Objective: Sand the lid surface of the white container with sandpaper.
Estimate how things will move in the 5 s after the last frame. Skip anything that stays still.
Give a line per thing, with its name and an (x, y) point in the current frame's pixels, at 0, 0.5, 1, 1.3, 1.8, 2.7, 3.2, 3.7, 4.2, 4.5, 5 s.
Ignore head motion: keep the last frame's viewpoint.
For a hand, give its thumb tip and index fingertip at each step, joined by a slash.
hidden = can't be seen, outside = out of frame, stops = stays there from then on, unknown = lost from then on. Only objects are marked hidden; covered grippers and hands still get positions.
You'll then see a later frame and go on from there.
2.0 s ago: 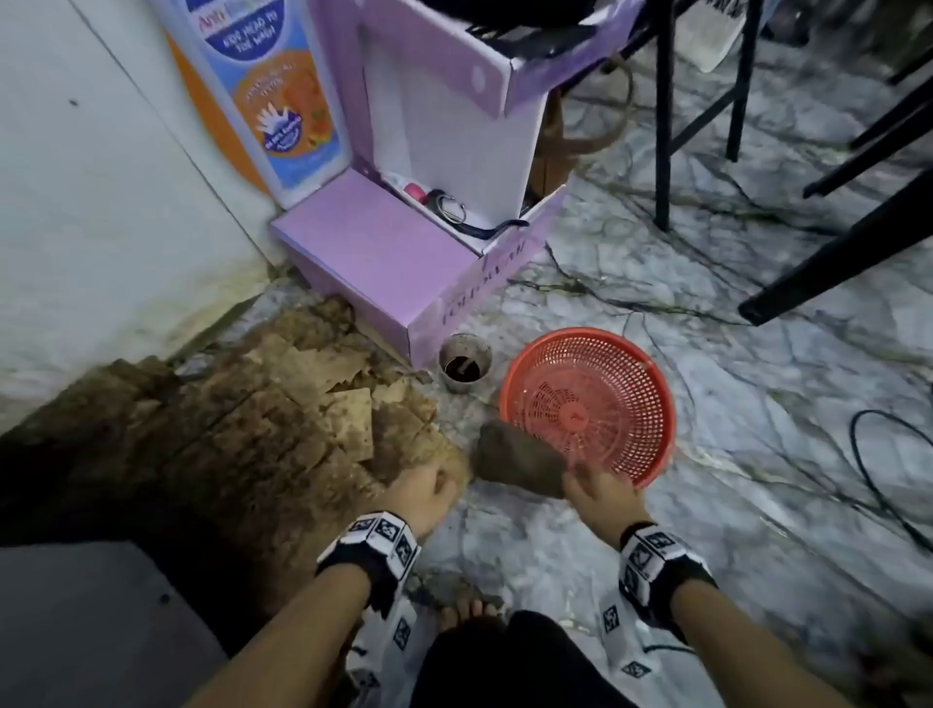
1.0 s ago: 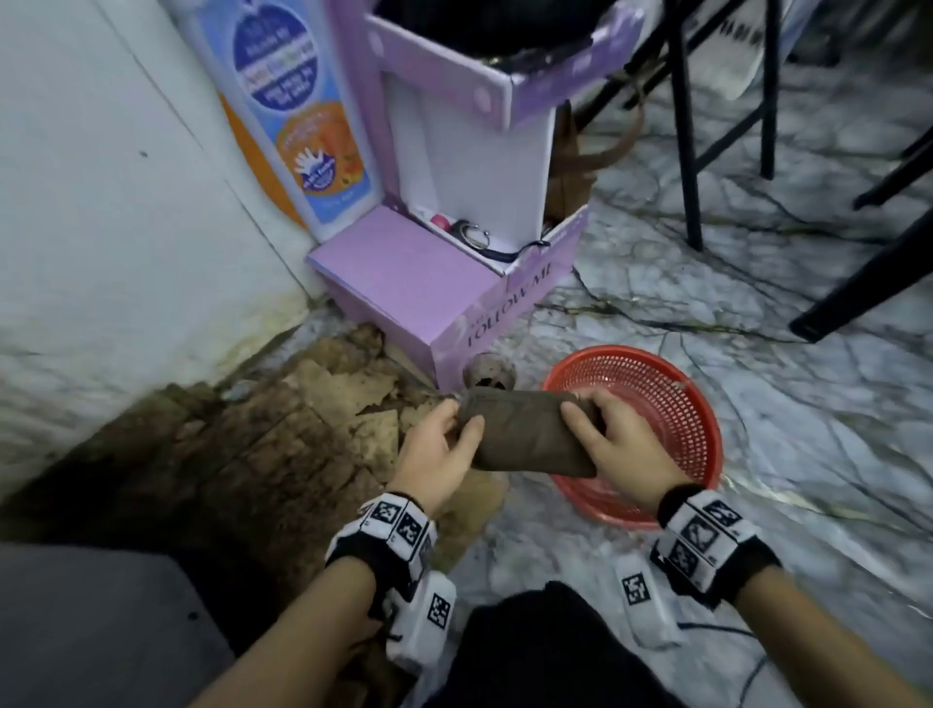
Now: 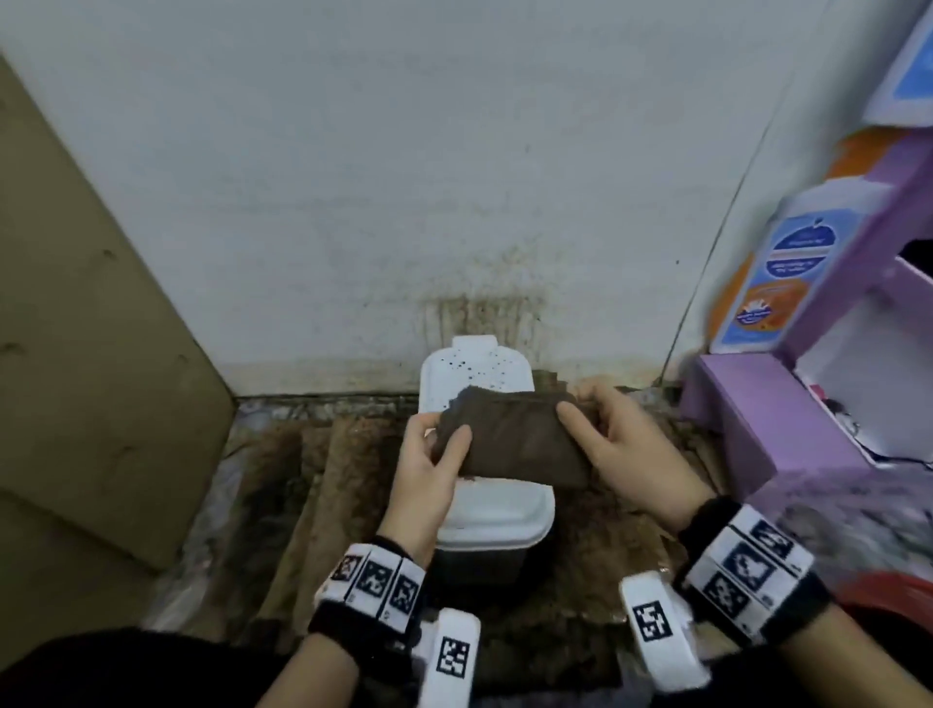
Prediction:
dark brown folded sandpaper: (515, 436) (514, 464) (501, 439) (507, 448) (506, 431) (511, 424) (517, 491) (514, 443) (514, 459) (497, 374) (513, 460)
left hand: (463, 428)/(459, 418) (504, 414)/(520, 395) (481, 520)/(415, 425) stops
right hand: (559, 403)/(561, 412) (534, 497)/(562, 476) (494, 441)/(498, 400) (500, 453)/(502, 409) (498, 431)/(507, 390) (498, 425)/(505, 387) (512, 498)/(514, 448) (503, 446)/(508, 403) (503, 460)/(508, 413) (489, 374)/(492, 342) (505, 465)/(509, 418)

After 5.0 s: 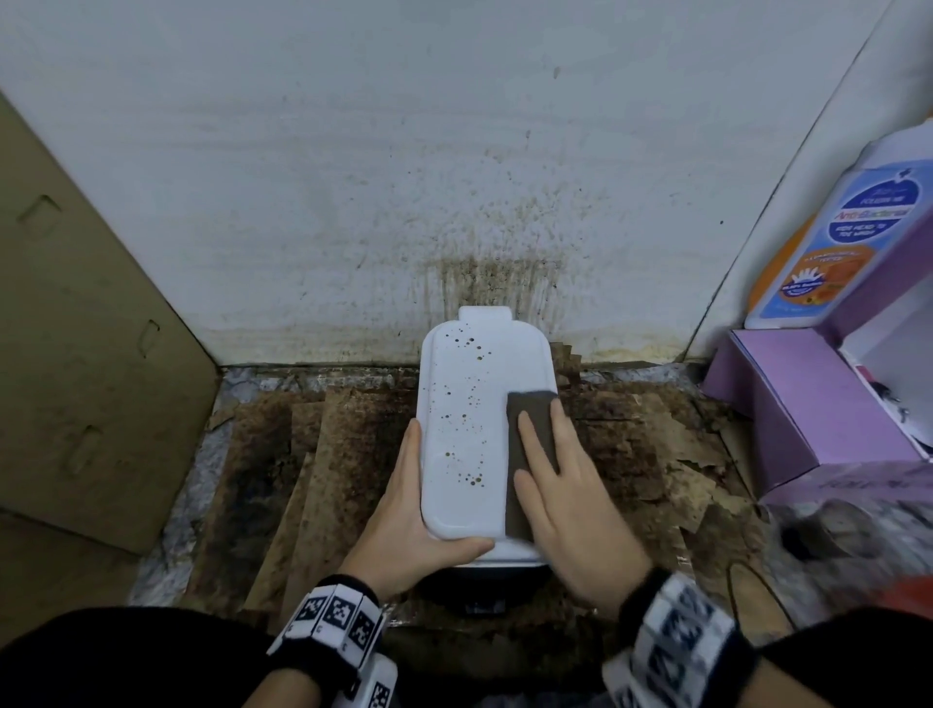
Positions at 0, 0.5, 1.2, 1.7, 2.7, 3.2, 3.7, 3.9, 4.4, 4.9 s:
dark brown folded sandpaper: (532, 466) (513, 356) (533, 475) (458, 457) (459, 456) (464, 354) (458, 440) (462, 385) (470, 375) (471, 435)
left hand: (491, 542)/(411, 417) (490, 540)/(411, 416) (485, 573)/(413, 416) (471, 580)/(406, 416) (480, 447)/(466, 404) (479, 346)/(459, 315) (480, 437)/(466, 397) (481, 380)/(467, 343) (496, 380)/(483, 337) (501, 435)/(489, 385)
right hand: (522, 472)/(527, 413) (504, 356)/(511, 318) (512, 478)/(518, 418) (430, 459)/(435, 405) (535, 443)/(539, 399) unknown

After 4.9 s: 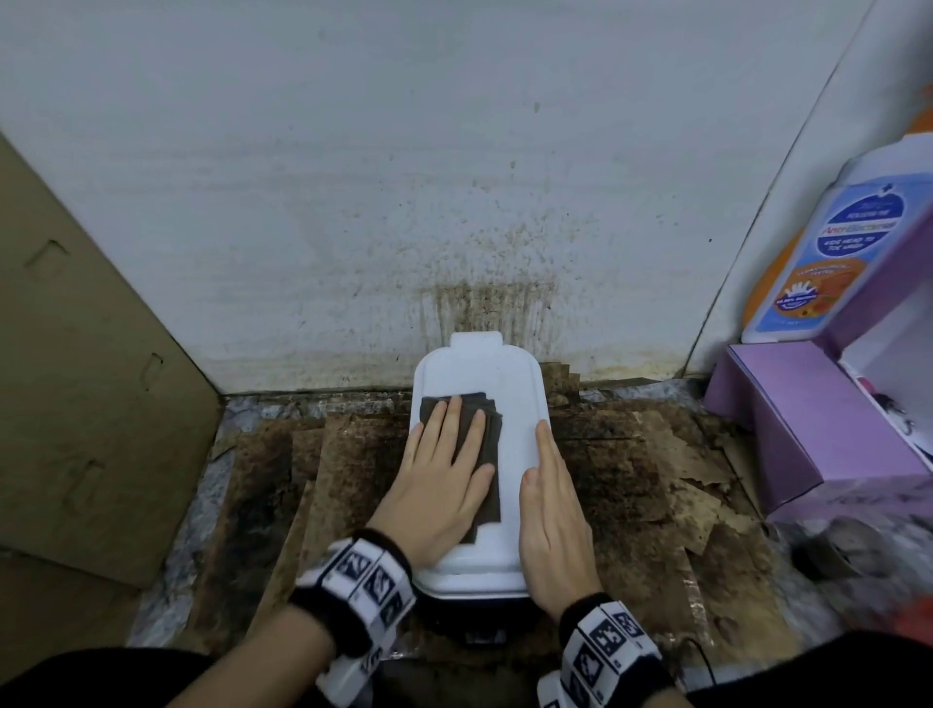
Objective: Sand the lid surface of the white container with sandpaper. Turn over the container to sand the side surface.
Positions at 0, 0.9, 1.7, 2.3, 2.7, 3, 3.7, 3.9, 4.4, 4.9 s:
dark brown folded sandpaper: (461, 464) (455, 511) (510, 502) (512, 416) (522, 507) (510, 397) (542, 493) (549, 492) (447, 489) (488, 533)
white lidded container: (478, 479) (478, 479) (478, 479) (478, 479) (478, 479) (478, 479) (478, 479) (476, 483) (416, 478) (392, 477)
left hand: (488, 464)/(479, 413) (486, 522)/(473, 460) (436, 487)/(411, 437) (439, 489)/(415, 438) (439, 488)/(415, 437) (440, 489)/(416, 436) (440, 492)/(416, 438) (428, 491)/(409, 442) (431, 479)/(407, 427) (386, 484)/(360, 425)
right hand: (533, 473)/(541, 423) (535, 477)/(542, 428) (474, 519)/(491, 462) (492, 433)/(490, 385) (493, 529)/(497, 463) (489, 415)/(487, 366) (514, 496)/(559, 444) (537, 472)/(558, 440) (446, 491)/(456, 449) (482, 536)/(492, 502)

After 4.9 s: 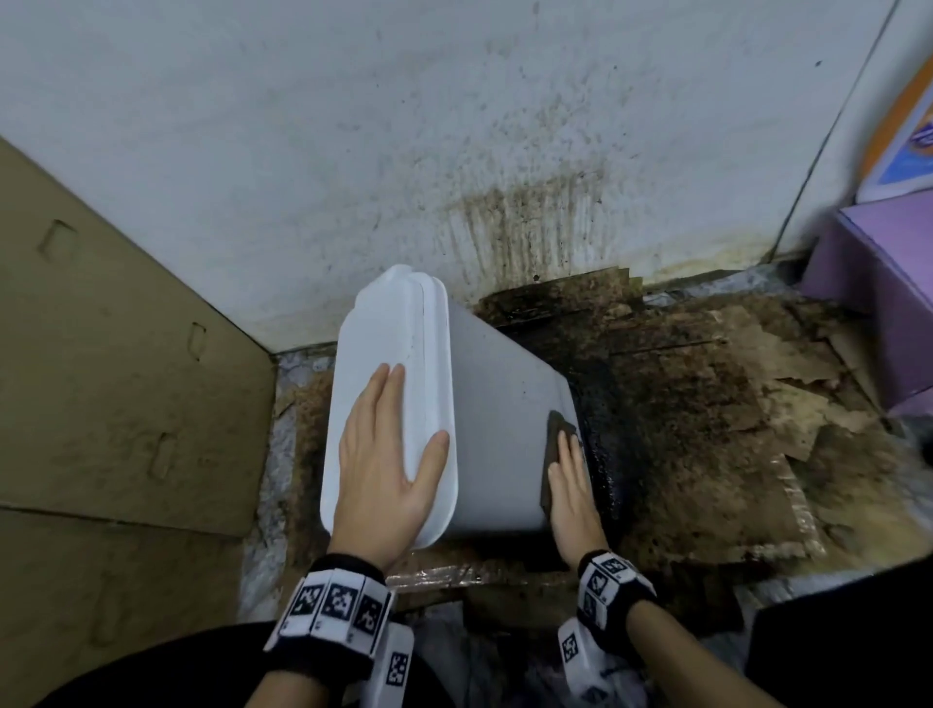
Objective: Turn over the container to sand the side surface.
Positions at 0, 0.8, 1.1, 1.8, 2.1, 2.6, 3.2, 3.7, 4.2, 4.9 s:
dark brown folded sandpaper: (558, 463) (568, 473) (527, 453) (534, 454) (464, 410) (543, 391) (455, 374) (549, 400) (480, 406) (469, 464)
left hand: (437, 430)/(398, 368) (424, 434)/(386, 372) (426, 431)/(390, 371) (426, 432)/(390, 368) (427, 432)/(389, 370) (419, 433)/(384, 370) (414, 432)/(383, 371) (425, 432)/(392, 368) stops
right hand: (552, 467)/(558, 431) (564, 467)/(572, 436) (523, 456)/(526, 415) (525, 457)/(530, 416) (458, 417)/(459, 369) (534, 390)/(544, 368) (444, 382)/(447, 336) (547, 397)/(552, 380) (479, 415)/(476, 371) (461, 474)/(454, 422)

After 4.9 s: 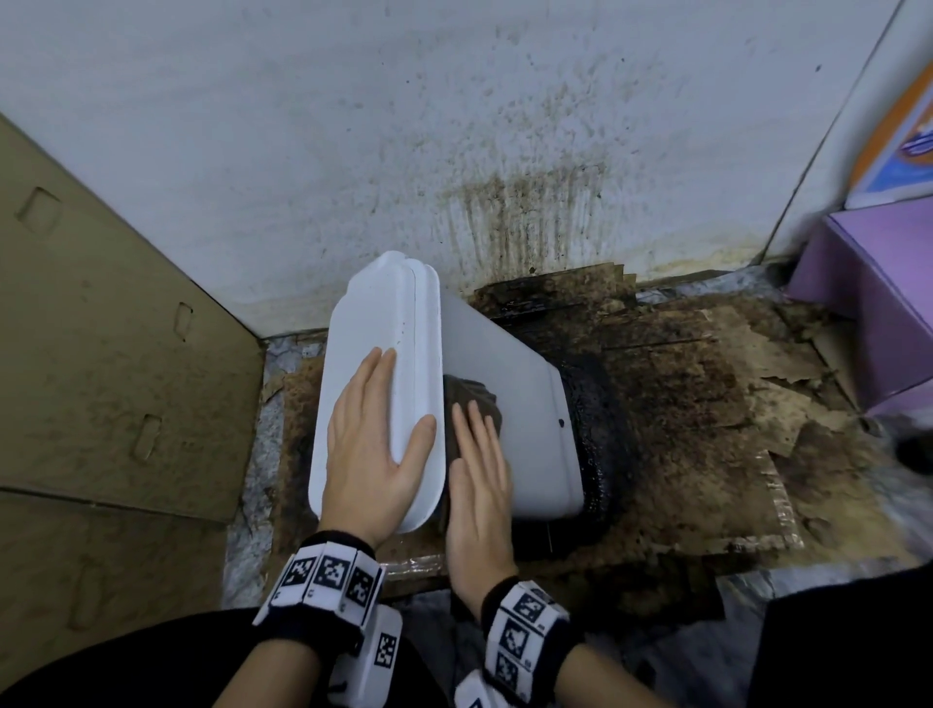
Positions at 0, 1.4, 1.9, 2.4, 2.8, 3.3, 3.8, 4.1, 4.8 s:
dark brown folded sandpaper: (468, 450) (539, 419) (521, 385) (493, 307) (495, 411) (490, 304) (485, 362) (491, 298) (503, 317)
white lidded container: (440, 406) (456, 413) (480, 410) (485, 405) (470, 406) (472, 405) (462, 406) (472, 406) (484, 406)
left hand: (425, 414)/(391, 352) (435, 407)/(447, 358) (461, 413)/(440, 353) (457, 414)/(441, 353) (438, 416)/(425, 358) (446, 415)/(433, 356) (436, 417)/(425, 357) (451, 414)/(437, 355) (474, 412)/(458, 352)
right hand: (461, 459)/(454, 408) (552, 400)/(538, 378) (502, 402)/(487, 345) (476, 314)/(476, 263) (468, 423)/(462, 353) (465, 310)/(466, 261) (462, 367)/(459, 309) (473, 302)/(474, 254) (478, 328)/(466, 278)

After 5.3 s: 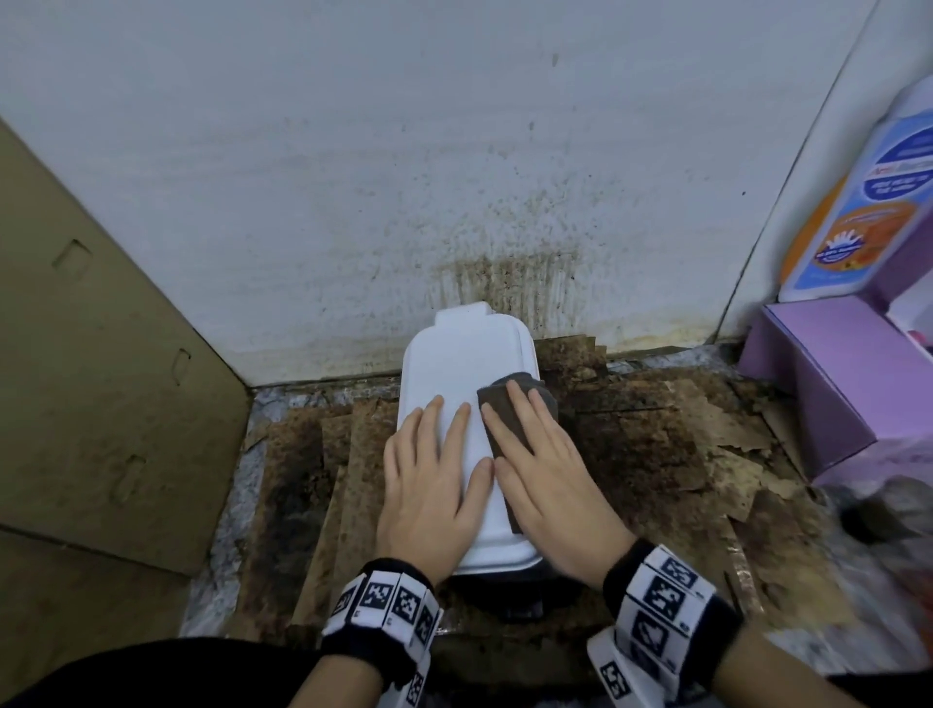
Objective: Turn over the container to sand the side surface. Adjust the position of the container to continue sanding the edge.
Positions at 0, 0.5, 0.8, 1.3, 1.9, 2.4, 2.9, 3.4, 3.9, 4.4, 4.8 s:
dark brown folded sandpaper: (519, 445) (570, 434) (580, 439) (583, 482) (620, 390) (633, 387) (680, 475) (564, 422) (563, 423) (657, 406) (554, 412)
white lidded container: (477, 453) (511, 458) (521, 458) (530, 466) (533, 469) (526, 476) (527, 462) (517, 469) (521, 465) (511, 465) (435, 468)
left hand: (483, 460)/(467, 407) (535, 453)/(507, 406) (465, 433)/(433, 417) (474, 425)/(461, 431) (441, 432)/(419, 437) (446, 473)/(423, 475) (411, 386)/(389, 364) (366, 403)/(370, 397) (390, 416)/(369, 399) (492, 413)/(474, 367) (535, 393)/(514, 342)
right hand: (497, 459)/(488, 402) (565, 421)/(573, 375) (579, 424)/(591, 384) (582, 470)/(618, 430) (630, 373)/(644, 348) (644, 368)/(649, 342) (676, 471)/(706, 443) (514, 424)/(526, 380) (535, 432)/(531, 384) (653, 402)/(650, 372) (562, 387)/(550, 358)

